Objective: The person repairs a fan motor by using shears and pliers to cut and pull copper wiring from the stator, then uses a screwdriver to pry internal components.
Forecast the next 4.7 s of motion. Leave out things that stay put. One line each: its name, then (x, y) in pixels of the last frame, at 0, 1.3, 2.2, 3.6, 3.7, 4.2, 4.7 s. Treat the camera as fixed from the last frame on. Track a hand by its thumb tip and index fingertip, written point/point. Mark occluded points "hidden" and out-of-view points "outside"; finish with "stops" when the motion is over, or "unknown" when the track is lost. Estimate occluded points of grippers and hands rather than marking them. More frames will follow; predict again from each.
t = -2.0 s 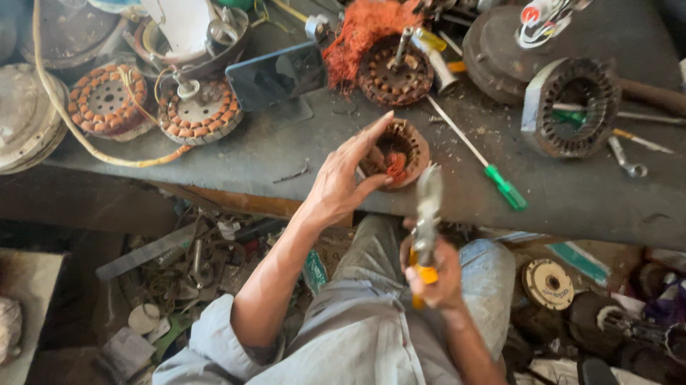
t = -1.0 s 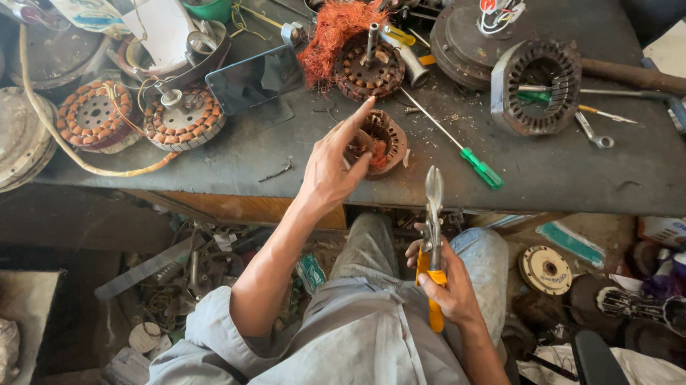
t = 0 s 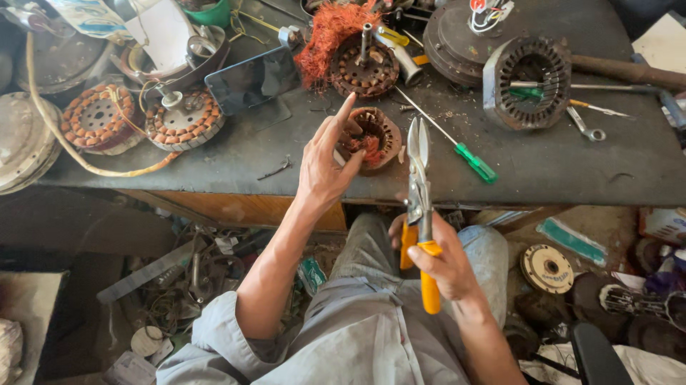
yellow-handled metal shears: (420, 214) (450, 128) (442, 133) (454, 204) (445, 215) (411, 229) (396, 220)
left hand: (360, 154)/(350, 93) (334, 152)/(330, 102) (364, 161)/(366, 104) (358, 156)/(371, 99) (364, 155)/(378, 97) (355, 151)/(366, 94) (355, 154)/(359, 96)
right hand: (412, 253)/(402, 208) (360, 161)/(355, 137) (417, 134)/(423, 115) (475, 257)/(449, 199) (470, 267)/(438, 212) (447, 275)/(404, 233) (416, 263)/(389, 220)

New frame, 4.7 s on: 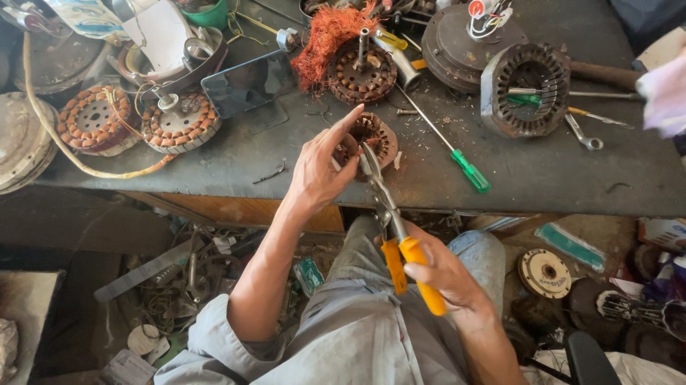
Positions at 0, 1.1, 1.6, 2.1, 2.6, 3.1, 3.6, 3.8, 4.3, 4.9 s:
yellow-handled metal shears: (393, 227) (391, 240) (393, 240) (389, 232) (400, 228) (414, 244) (453, 306) (454, 308) (462, 298) (484, 310)
folded purple banknotes: (665, 98) (665, 98) (665, 98) (665, 98) (665, 98) (665, 98) (665, 98) (665, 98) (529, 183) (517, 234)
left hand: (354, 159)/(359, 101) (357, 166)/(358, 108) (353, 162)/(353, 107) (353, 162)/(348, 104) (353, 164)/(349, 105) (356, 161)/(350, 103) (362, 156)/(367, 114) (437, 186)/(447, 135) (521, 202)/(506, 143) (482, 266)/(516, 252)
right hand: (412, 270)/(387, 226) (383, 275)/(376, 233) (390, 279)/(383, 233) (398, 266)/(378, 236) (408, 260)/(388, 240) (417, 288)/(402, 237) (459, 338)/(454, 297) (459, 334)/(449, 300) (466, 314)/(449, 308) (496, 314)/(462, 296)

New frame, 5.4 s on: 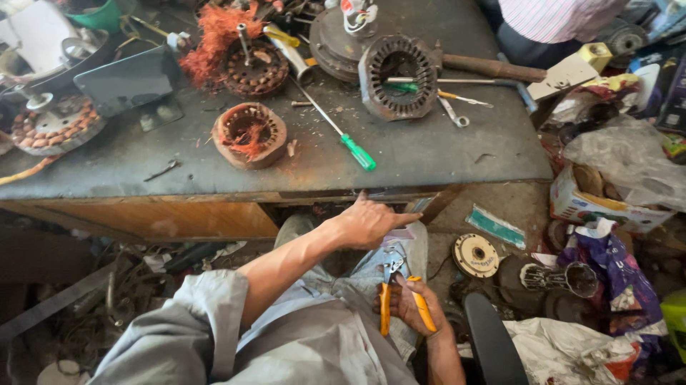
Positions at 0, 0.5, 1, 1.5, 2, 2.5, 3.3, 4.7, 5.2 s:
yellow-handled metal shears: (397, 280) (408, 306) (399, 280) (398, 277) (398, 275) (400, 276) (394, 272) stops
folded purple banknotes: (399, 234) (404, 286) (349, 216) (328, 209) hidden hidden hidden hidden hidden
wooden drawer with metal handle: (359, 199) (368, 225) (368, 225) (368, 225) (369, 225) (371, 226) (352, 197) stops
left hand: (380, 232)/(419, 212) (383, 293)/(434, 256) (330, 221)/(357, 175) (318, 217)/(319, 162) (338, 250)/(338, 201) (340, 254)/(352, 208) (309, 178)/(293, 135) (211, 138)/(216, 94) (247, 146)/(227, 94)
right hand: (411, 283)/(385, 282) (422, 275)/(396, 270) (417, 277)/(387, 270) (415, 275)/(383, 267) (415, 273)/(383, 267) (415, 273)/(384, 269) (411, 275)/(378, 270) stops

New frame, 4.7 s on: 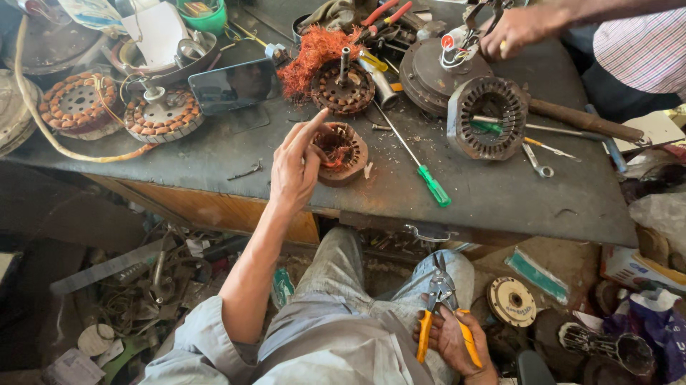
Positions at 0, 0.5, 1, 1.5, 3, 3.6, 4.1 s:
yellow-handled metal shears: (443, 304) (443, 302) (441, 303) (421, 303) (339, 229) (335, 222) (339, 227)
left hand: (308, 149)/(324, 109) (336, 161)/(332, 110) (345, 180)/(332, 117) (327, 161)/(326, 106) (318, 159)/(319, 104) (322, 171)/(321, 103) (324, 171)/(323, 104)
right hand: (460, 312)/(424, 297) (461, 310)/(424, 298) (458, 309)/(425, 303) (434, 330)/(408, 310) (335, 253)/(326, 219) (325, 245)/(323, 220) (330, 253)/(330, 226)

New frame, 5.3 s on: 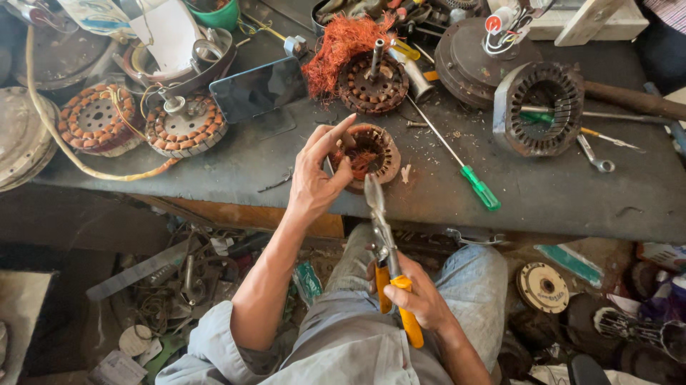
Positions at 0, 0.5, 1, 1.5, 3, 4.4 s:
yellow-handled metal shears: (388, 257) (374, 246) (399, 243) (395, 259) (381, 258) (455, 179)
left hand: (343, 163)/(352, 115) (343, 163)/(348, 111) (350, 167)/(350, 113) (342, 163)/(347, 113) (346, 167)/(350, 113) (333, 147)/(341, 112)
right hand: (392, 292)/(370, 252) (383, 275)/(358, 242) (397, 285)/(380, 232) (394, 291)/(381, 250) (381, 293)/(370, 258) (443, 208)/(481, 150)

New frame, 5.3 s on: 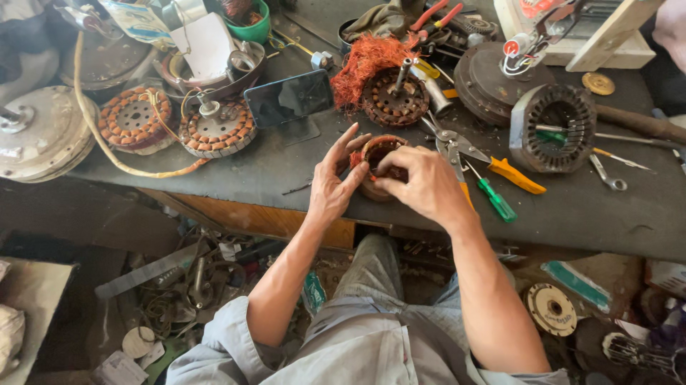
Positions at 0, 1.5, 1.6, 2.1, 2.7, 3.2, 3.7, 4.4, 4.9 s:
left hand: (367, 165)/(354, 123) (372, 160)/(367, 110) (366, 160)/(368, 114) (370, 161)/(372, 116) (374, 159)/(374, 119) (374, 158)/(373, 118) (373, 160)/(373, 119) (387, 176)/(369, 120) (376, 165)/(368, 122)
right hand: (378, 185)/(383, 168) (398, 172)/(394, 163) (399, 172)/(394, 163) (389, 185)/(392, 175) (381, 184)/(386, 170) (376, 175)/(384, 170) (377, 173)/(381, 167) (415, 164)/(409, 154) (489, 349)/(474, 310)

